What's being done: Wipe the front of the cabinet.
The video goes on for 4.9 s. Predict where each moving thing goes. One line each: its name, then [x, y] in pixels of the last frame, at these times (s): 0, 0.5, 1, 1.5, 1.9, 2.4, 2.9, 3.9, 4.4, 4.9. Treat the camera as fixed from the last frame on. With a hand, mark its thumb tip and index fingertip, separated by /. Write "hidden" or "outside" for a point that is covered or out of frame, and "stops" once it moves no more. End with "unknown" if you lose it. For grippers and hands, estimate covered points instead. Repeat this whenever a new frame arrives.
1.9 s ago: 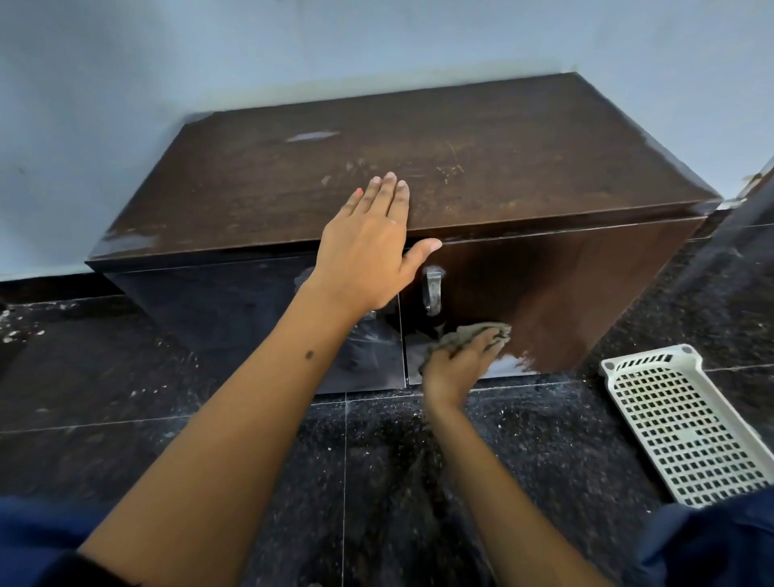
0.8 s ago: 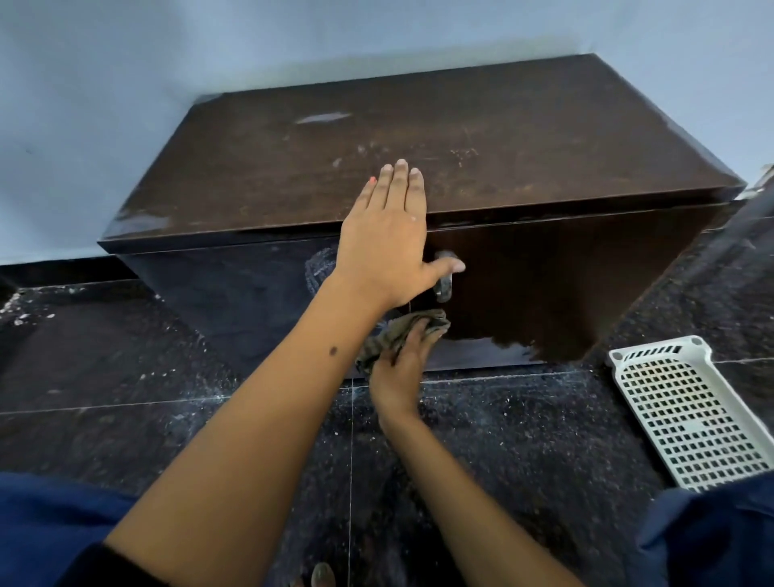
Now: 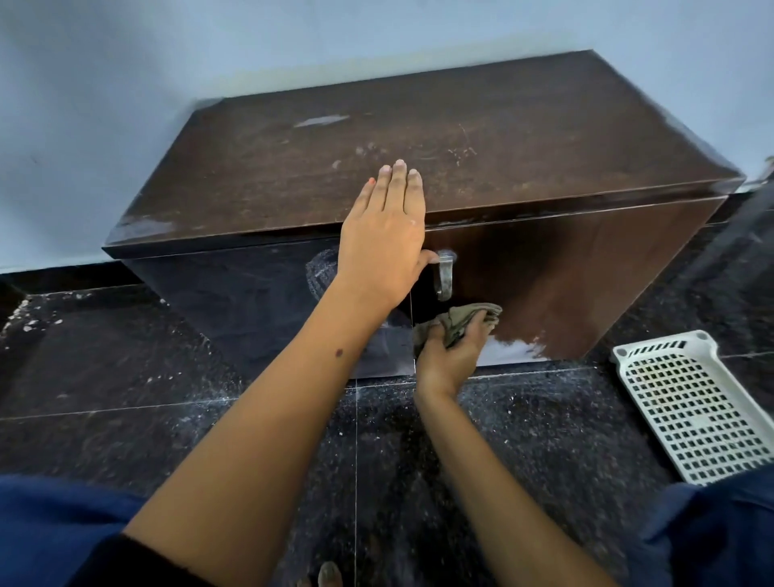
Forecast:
grey-green striped cloth: [457, 321] [436, 333] [416, 324] [410, 331] [420, 347] [449, 349] [448, 362] [416, 378] [505, 347] [483, 354]
right hand: [437, 323]/[482, 311] [425, 337]/[465, 320] [396, 328]/[431, 316] [394, 333]/[428, 319] [419, 346]/[446, 335] [453, 348]/[462, 335] [447, 362]/[446, 352] [428, 374]/[429, 362] [513, 351]/[515, 349] [490, 357]/[496, 343]

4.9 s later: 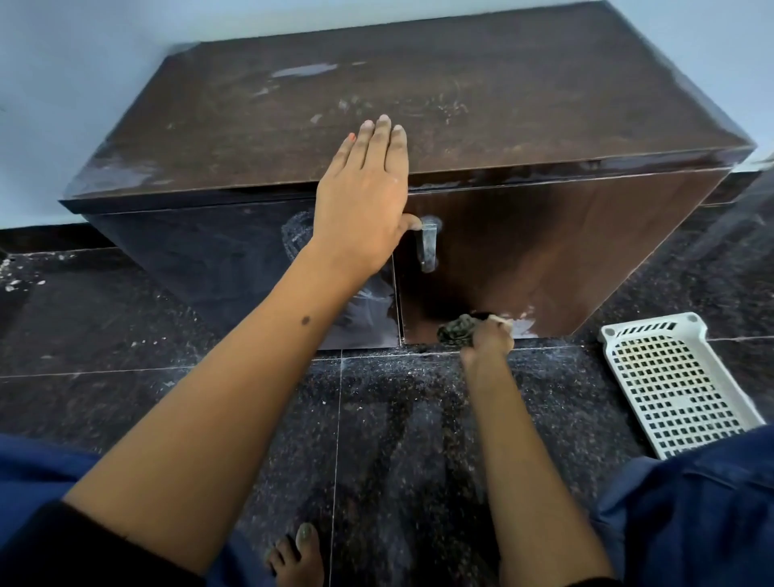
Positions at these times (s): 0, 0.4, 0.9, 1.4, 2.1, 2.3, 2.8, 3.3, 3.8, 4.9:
grey-green striped cloth: [468, 329] [430, 331] [415, 358] [434, 352] [497, 340] [509, 344] [507, 316] [493, 321] [583, 276] [716, 180]
right hand: [475, 332]/[482, 318] [439, 327]/[438, 316] [418, 353]/[421, 341] [442, 346]/[438, 337] [505, 341]/[498, 329] [515, 343]/[515, 332] [484, 323]/[515, 312] [471, 329]/[498, 316] [541, 289]/[599, 271] [623, 241]/[725, 181]

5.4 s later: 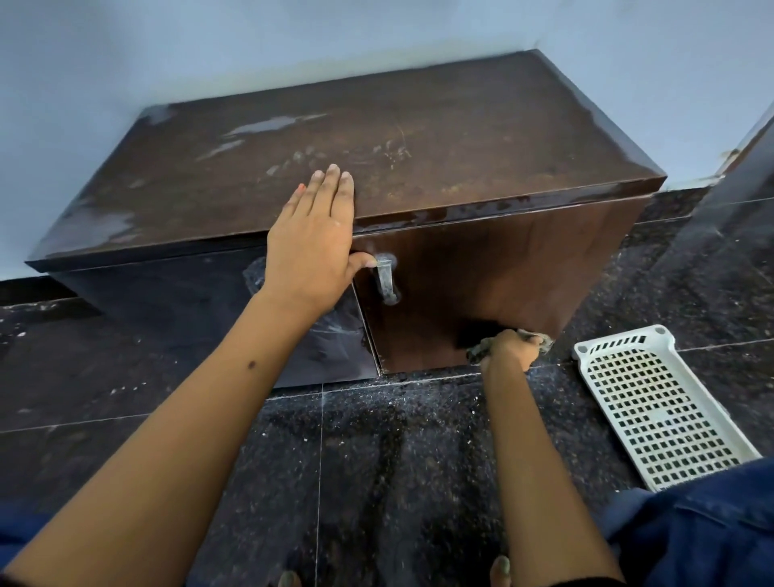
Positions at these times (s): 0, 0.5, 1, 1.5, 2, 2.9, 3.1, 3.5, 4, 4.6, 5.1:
grey-green striped cloth: [510, 343] [447, 224] [670, 195] [399, 230] [337, 252] [303, 350] [307, 261] [326, 263] [311, 267] [308, 268] [334, 309]
left hand: [376, 249]/[344, 163] [363, 244]/[342, 161] [372, 247]/[344, 159] [283, 242]/[235, 183] [215, 244]/[190, 202] [204, 238]/[169, 197] [192, 234]/[142, 187] [186, 246]/[156, 201] [180, 245]/[158, 202] [177, 245]/[156, 201] [238, 256]/[180, 197]
right hand: [506, 344]/[526, 334] [407, 282]/[422, 219] [611, 258]/[687, 191] [377, 285]/[377, 227] [331, 303]/[316, 254] [288, 331]/[301, 311] [298, 294]/[299, 243] [339, 292]/[317, 262] [309, 281]/[307, 272] [320, 283]/[310, 267] [331, 341]/[337, 291]

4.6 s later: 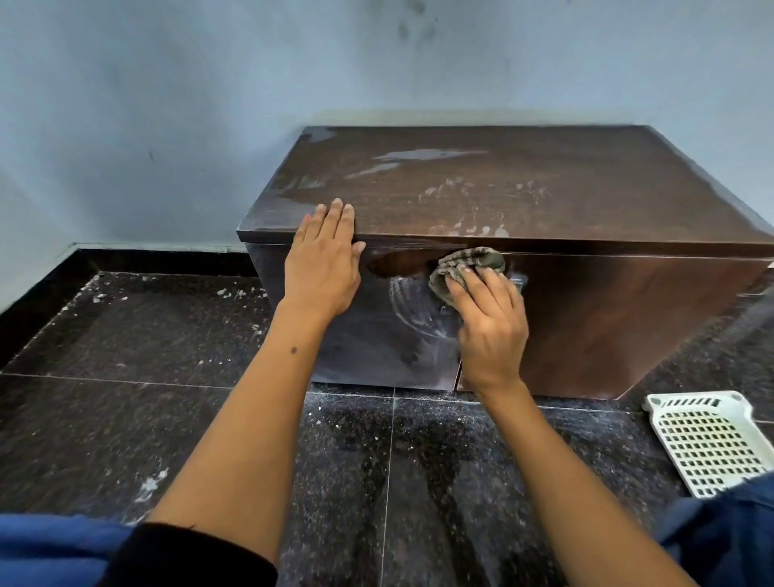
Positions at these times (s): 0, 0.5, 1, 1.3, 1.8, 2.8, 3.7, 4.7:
grey-green striped cloth: [464, 272] [460, 314] [458, 323] [423, 288] [412, 309] [416, 305] [459, 280] [390, 321]
left hand: [356, 237]/[344, 200] [401, 254]/[364, 200] [391, 250]/[366, 199] stops
right hand: [479, 286]/[461, 273] [452, 342]/[466, 299] [453, 344]/[459, 311] [422, 317]/[433, 277] [422, 343]/[416, 306] [414, 341]/[424, 295] [455, 309]/[451, 271] [393, 316]/[414, 304]

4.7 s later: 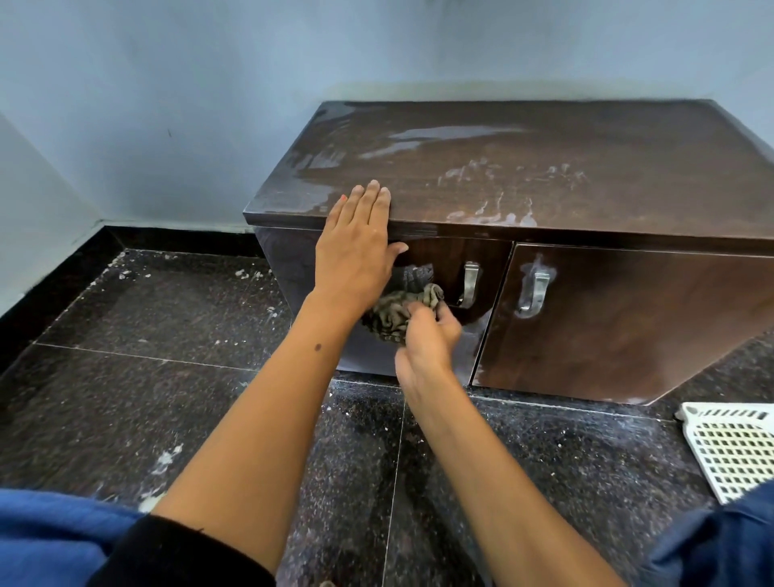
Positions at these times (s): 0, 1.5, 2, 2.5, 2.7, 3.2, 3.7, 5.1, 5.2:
grey-green striped cloth: [403, 312] [419, 278] [489, 316] [480, 346] [486, 314] [494, 286] [482, 315] [477, 342] [492, 325]
right hand: [405, 307]/[429, 295] [418, 318]/[404, 282] [487, 372]/[483, 317] [481, 404]/[471, 347] [471, 367]/[478, 309] [480, 323]/[498, 277] [469, 354]/[493, 302] [470, 316]/[476, 315] [471, 325]/[496, 307]

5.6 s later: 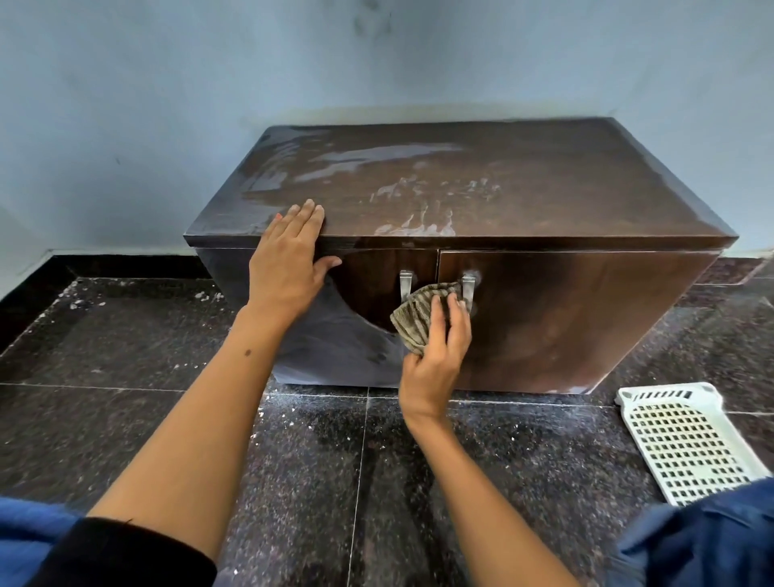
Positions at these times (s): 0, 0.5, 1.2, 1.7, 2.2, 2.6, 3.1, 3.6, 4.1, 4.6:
grey-green striped cloth: [424, 315] [427, 298] [452, 350] [469, 323] [481, 319] [492, 295] [469, 301] [427, 337] [355, 279] [346, 286]
left hand: [337, 252]/[317, 200] [338, 252]/[316, 201] [338, 250]/[316, 200] [337, 251]/[317, 201] [338, 252]/[317, 202] [336, 251]/[317, 202] [336, 251]/[316, 201] [338, 250]/[316, 198] [275, 243]/[234, 199] [232, 238]/[208, 211]
right hand: [427, 352]/[440, 299] [408, 337]/[460, 294] [458, 373]/[453, 328] [466, 348]/[489, 312] [495, 320]/[484, 293] [503, 314]/[509, 264] [485, 333]/[472, 291] [440, 361]/[444, 318] [348, 294]/[330, 265] [313, 312]/[324, 264]

